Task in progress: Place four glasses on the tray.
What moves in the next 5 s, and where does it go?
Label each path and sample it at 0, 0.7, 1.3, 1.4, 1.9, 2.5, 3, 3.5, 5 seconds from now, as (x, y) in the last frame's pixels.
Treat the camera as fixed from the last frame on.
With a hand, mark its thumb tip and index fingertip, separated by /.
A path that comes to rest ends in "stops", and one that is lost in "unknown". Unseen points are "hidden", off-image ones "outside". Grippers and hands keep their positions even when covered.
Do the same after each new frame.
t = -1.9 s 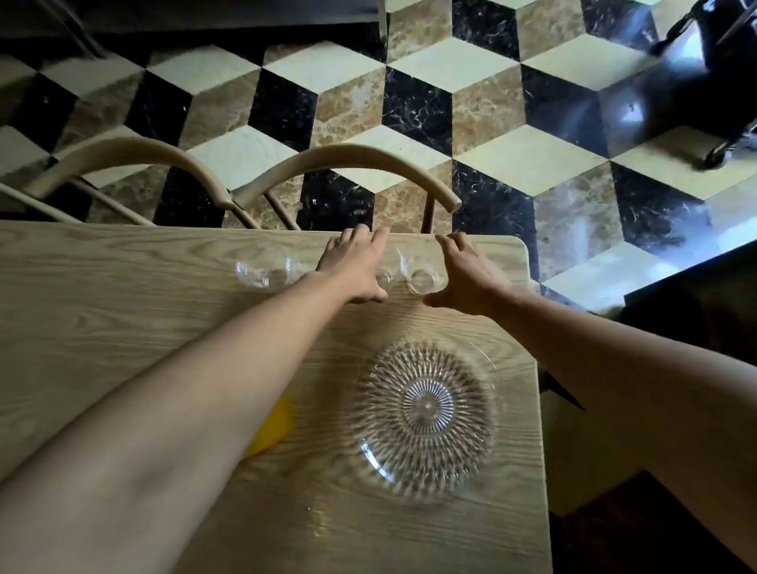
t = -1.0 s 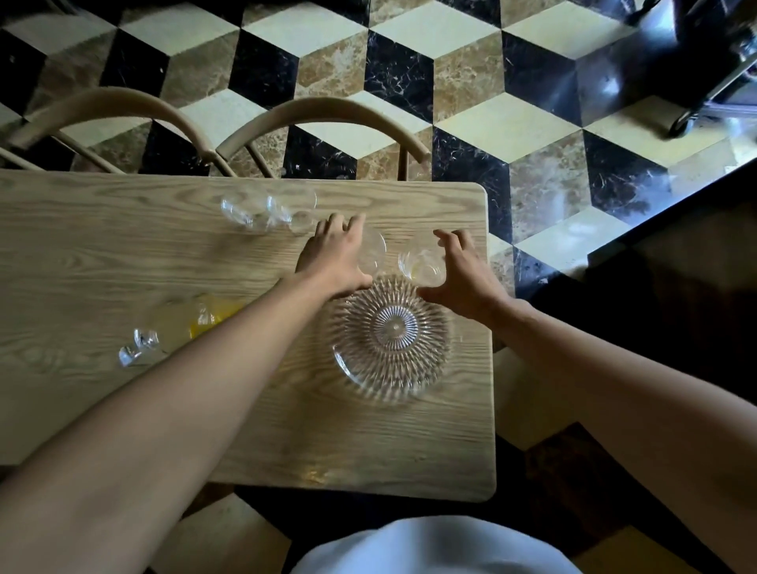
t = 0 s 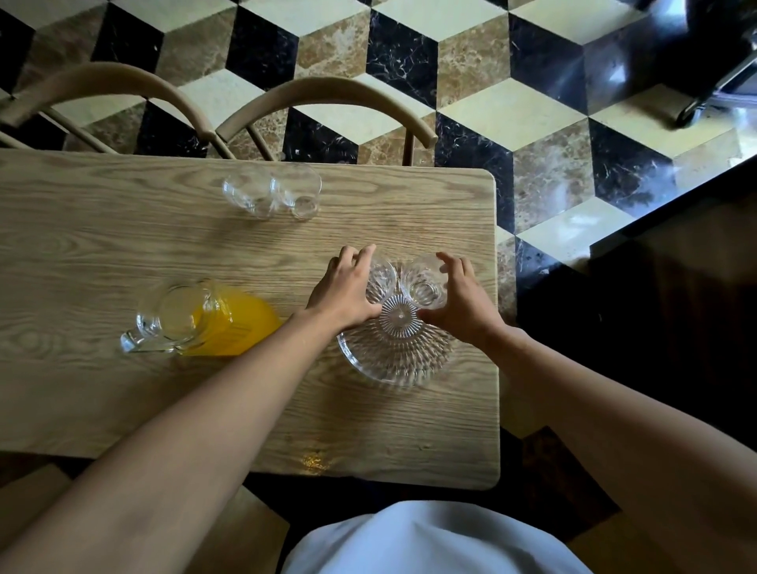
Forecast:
clear drinking glass: (250, 194) (250, 194) (250, 194) (250, 194) (250, 194) (251, 191) (261, 191) (254, 162) (364, 349)
clear drinking glass: (299, 194) (299, 194) (299, 194) (299, 194) (299, 194) (292, 188) (293, 190) (323, 171) (431, 348)
left hand: (379, 307)/(370, 243) (385, 309)/(374, 241) (393, 299)/(376, 210) (392, 287)/(372, 198) (274, 209)/(243, 121) (250, 216)/(234, 145) (260, 219)/(254, 156) (258, 200)/(245, 131) (381, 378)/(347, 315)
right hand: (416, 317)/(440, 253) (413, 318)/(439, 252) (407, 288)/(445, 224) (401, 276)/(439, 211) (326, 227)/(348, 157) (293, 217)/(302, 151) (299, 215)/(302, 149) (317, 204)/(341, 133) (413, 379)/(452, 319)

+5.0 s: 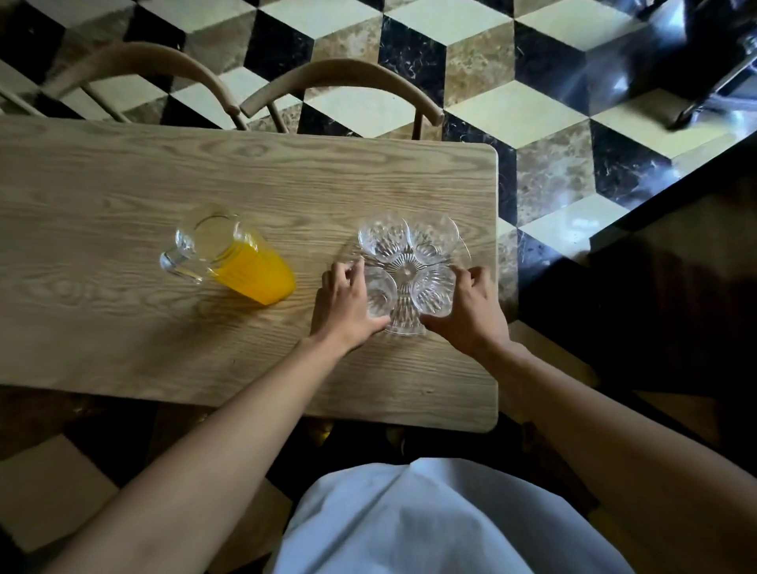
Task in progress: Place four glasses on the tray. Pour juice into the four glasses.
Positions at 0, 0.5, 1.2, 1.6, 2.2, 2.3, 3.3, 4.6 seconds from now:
left hand: (389, 319)/(358, 262) (390, 314)/(366, 257) (395, 311)/(369, 250) (398, 309)/(372, 252) (400, 310)/(369, 248) (399, 311)/(369, 248) (347, 338)/(285, 297) (213, 378)/(164, 337)
right hand: (418, 318)/(455, 266) (414, 310)/(447, 259) (415, 312)/(452, 258) (415, 313)/(453, 259) (416, 315)/(453, 258) (416, 316)/(454, 258) (368, 313)/(396, 244) (205, 340)/(225, 303)

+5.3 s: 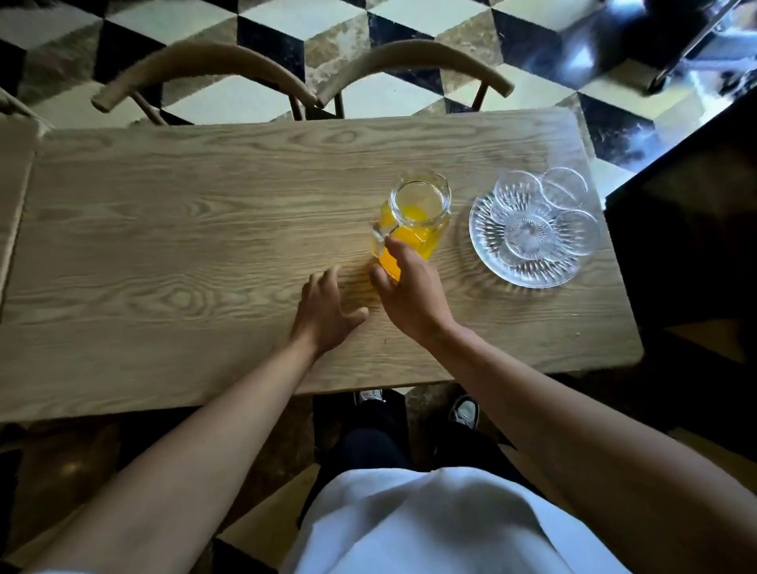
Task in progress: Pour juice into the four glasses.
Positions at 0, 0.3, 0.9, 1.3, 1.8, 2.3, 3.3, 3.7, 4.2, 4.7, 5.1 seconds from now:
glass pitcher of orange juice: (413, 222) (413, 223) (414, 237) (417, 250) (412, 248) (452, 238) (602, 304) (620, 303) (624, 290) (622, 293) (618, 302)
left hand: (366, 313)/(334, 271) (361, 304)/(334, 263) (391, 298)/(364, 242) (421, 301)/(387, 251) (425, 294)/(391, 264) (463, 293)/(427, 256) (634, 350)/(582, 321) (645, 348)/(592, 316) (645, 330)/(598, 295) (634, 332)/(591, 301) (621, 338)/(589, 311)
right hand: (375, 268)/(385, 241) (369, 255)/(374, 254) (417, 278)/(409, 274) (452, 282)/(445, 288) (448, 255)/(441, 280) (509, 237)/(506, 258) (710, 269)/(714, 298) (722, 251)/(690, 275) (723, 236)/(690, 257) (698, 229)/(672, 254) (679, 232)/(657, 255)

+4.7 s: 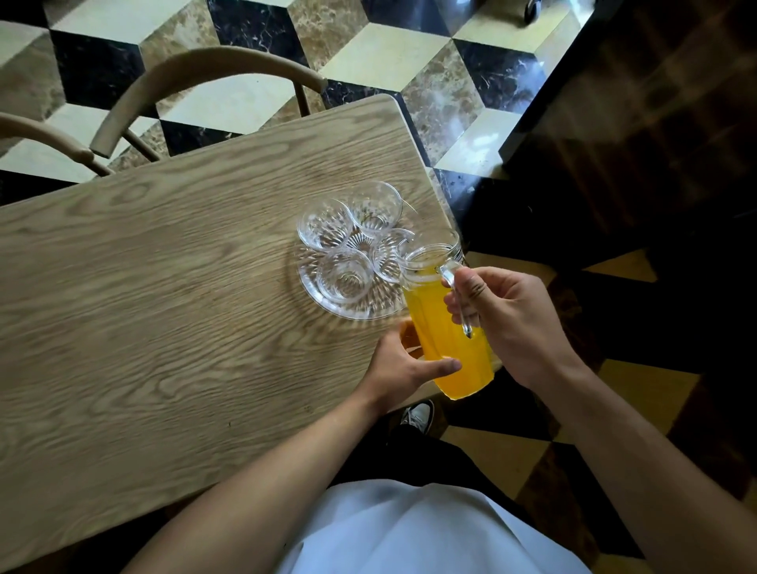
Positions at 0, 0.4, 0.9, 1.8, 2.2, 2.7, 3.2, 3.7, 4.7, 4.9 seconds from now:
glass pitcher of orange juice: (446, 320) (446, 325) (453, 334) (452, 331) (457, 327) (461, 324) (465, 325) (466, 328) (463, 328) (456, 323)
left hand: (458, 365)/(428, 326) (455, 368)/(433, 334) (469, 368)/(445, 334) (467, 359)/(451, 336) (471, 356)/(460, 334) (477, 352)/(460, 343) (480, 353)/(465, 342) (482, 356)/(467, 343) (480, 356)/(466, 338) (475, 353)/(458, 331)
right hand: (458, 271)/(448, 296) (449, 270)/(440, 295) (445, 270)/(436, 290) (430, 248)/(425, 277) (429, 242)/(426, 273) (429, 238)/(428, 271) stops

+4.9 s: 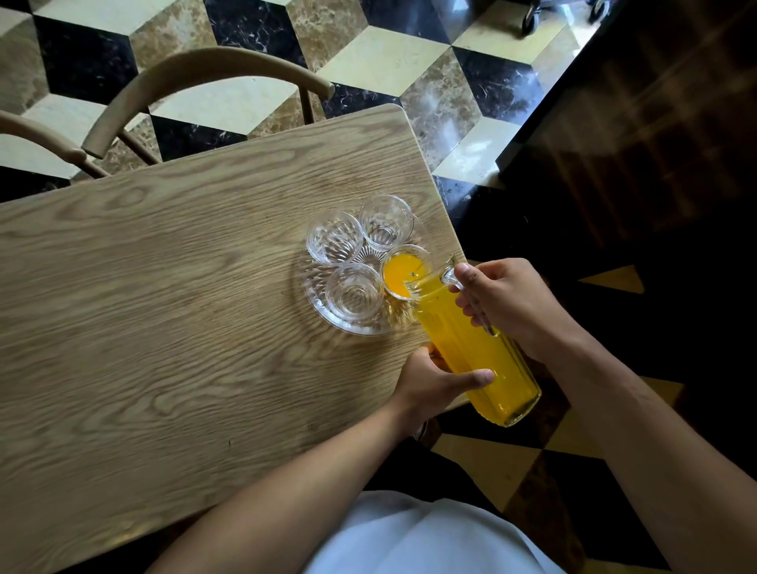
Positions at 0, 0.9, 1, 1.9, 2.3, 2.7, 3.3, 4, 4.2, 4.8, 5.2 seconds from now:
glass pitcher of orange juice: (472, 346) (431, 356) (430, 359) (432, 359) (435, 361) (434, 358) (435, 359) (435, 360) (436, 360) (433, 361) (426, 349)
left hand: (489, 376)/(469, 350) (453, 386)/(429, 356) (451, 388)/(428, 360) (453, 387)/(437, 364) (458, 385)/(444, 370) (458, 382)/(443, 365) (459, 381)/(443, 363) (458, 381)/(441, 362) (458, 382)/(442, 362) (456, 384)/(439, 366) (452, 383)/(427, 355)
right hand: (455, 262)/(449, 293) (404, 283)/(401, 314) (397, 286)/(397, 318) (385, 278)/(392, 314) (383, 277)/(392, 313) (380, 276)/(393, 313) (379, 274)/(389, 312) (376, 273)/(386, 311) (377, 273)/(389, 311) (374, 274)/(385, 312) (390, 275)/(395, 310)

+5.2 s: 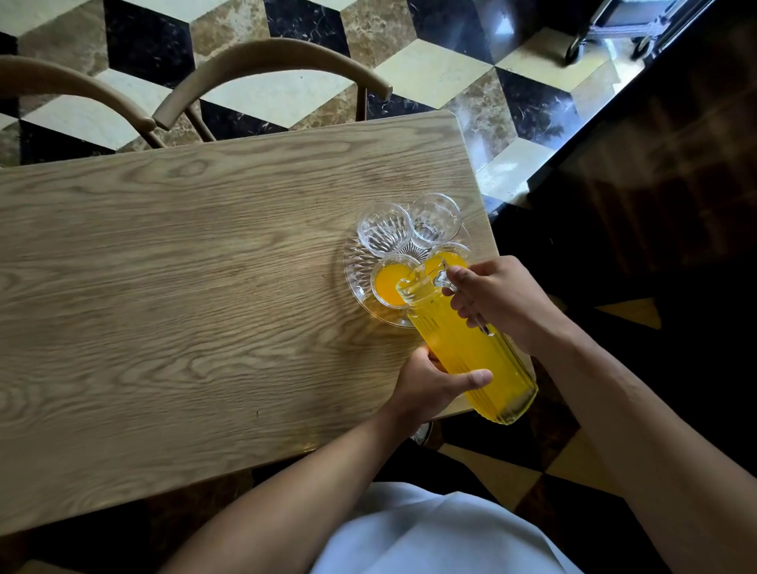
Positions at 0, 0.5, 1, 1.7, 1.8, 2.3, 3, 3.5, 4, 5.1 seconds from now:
glass pitcher of orange juice: (468, 342) (498, 347) (599, 339) (581, 279) (577, 269) (553, 227) (519, 209) (509, 212) (503, 209) (492, 210)
left hand: (489, 379)/(462, 352) (520, 383)/(477, 350) (606, 361)/(545, 357) (601, 298)/(548, 302) (603, 289)/(545, 292) (585, 230)/(525, 260) (550, 204)/(492, 240) (537, 208)/(486, 249) (522, 209)/(493, 248) (513, 202)/(485, 244)
right hand: (448, 265)/(447, 299) (500, 272)/(492, 304) (587, 264)/(589, 303) (566, 202)/(565, 235) (556, 196)/(560, 228) (518, 165)/(529, 194) (463, 153)/(481, 180) (441, 164)/(462, 190) (427, 168)/(448, 191) (404, 178)/(430, 197)

